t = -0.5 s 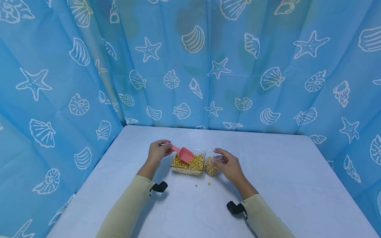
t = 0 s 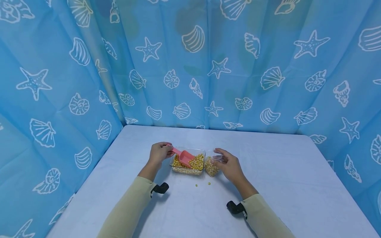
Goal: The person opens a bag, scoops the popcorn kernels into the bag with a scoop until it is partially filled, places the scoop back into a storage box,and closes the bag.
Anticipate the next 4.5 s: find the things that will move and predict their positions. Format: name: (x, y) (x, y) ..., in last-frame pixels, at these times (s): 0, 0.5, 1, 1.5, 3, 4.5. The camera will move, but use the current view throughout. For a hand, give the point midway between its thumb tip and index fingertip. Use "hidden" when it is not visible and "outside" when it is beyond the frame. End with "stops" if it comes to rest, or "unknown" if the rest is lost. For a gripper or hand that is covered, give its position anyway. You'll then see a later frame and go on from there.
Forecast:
pink plastic scoop: (185, 157) (187, 158) (186, 158) (184, 157) (194, 147) (199, 146)
left hand: (176, 144) (179, 145) (176, 146) (173, 147) (180, 137) (186, 134)

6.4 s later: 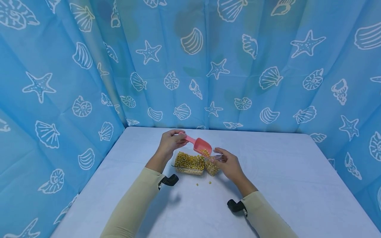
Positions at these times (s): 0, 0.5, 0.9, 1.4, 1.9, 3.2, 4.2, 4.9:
pink plastic scoop: (201, 146) (202, 146) (201, 145) (190, 147) (183, 154) (188, 158) (188, 154) (192, 146)
left hand: (188, 133) (190, 132) (188, 131) (178, 134) (174, 139) (178, 147) (175, 145) (177, 137)

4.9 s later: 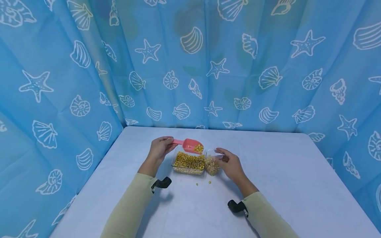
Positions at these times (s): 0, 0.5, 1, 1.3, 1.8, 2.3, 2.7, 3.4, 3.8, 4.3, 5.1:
pink plastic scoop: (191, 145) (197, 143) (200, 144) (201, 143) (204, 142) (207, 143) (209, 142) (186, 153) (188, 159) (192, 161) (192, 161)
left hand: (177, 136) (182, 134) (185, 133) (187, 133) (188, 132) (191, 131) (190, 129) (174, 139) (175, 147) (175, 140) (214, 145)
right hand: (216, 151) (216, 152) (216, 151) (216, 151) (216, 151) (216, 151) (216, 152) (217, 152) (218, 152) (221, 153) (211, 164)

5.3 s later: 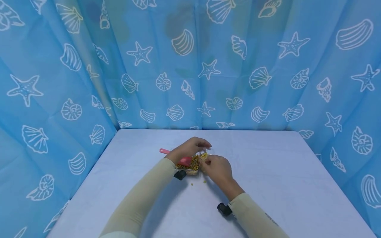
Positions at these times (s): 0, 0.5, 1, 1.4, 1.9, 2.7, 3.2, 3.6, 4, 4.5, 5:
clear zip bag of popcorn kernels: (204, 158) (206, 161) (213, 161) (214, 163) (214, 166) stops
left hand: (210, 146) (211, 145) (206, 144) (207, 146) (207, 149) (208, 155) stops
right hand: (206, 162) (210, 159) (225, 152) stops

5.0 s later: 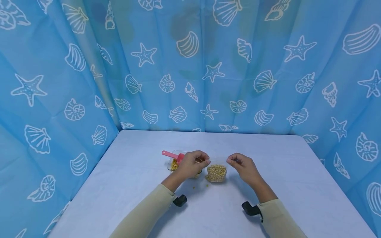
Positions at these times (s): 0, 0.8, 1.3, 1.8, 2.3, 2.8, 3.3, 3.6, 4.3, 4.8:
left hand: (211, 158) (212, 159) (214, 159) (215, 159) (216, 159) (218, 159) (219, 159) (220, 160) (221, 160) (215, 159)
right hand: (229, 158) (225, 158) (225, 158) (224, 158) (223, 158) (222, 158) (221, 159) (221, 159) (222, 159) (228, 159)

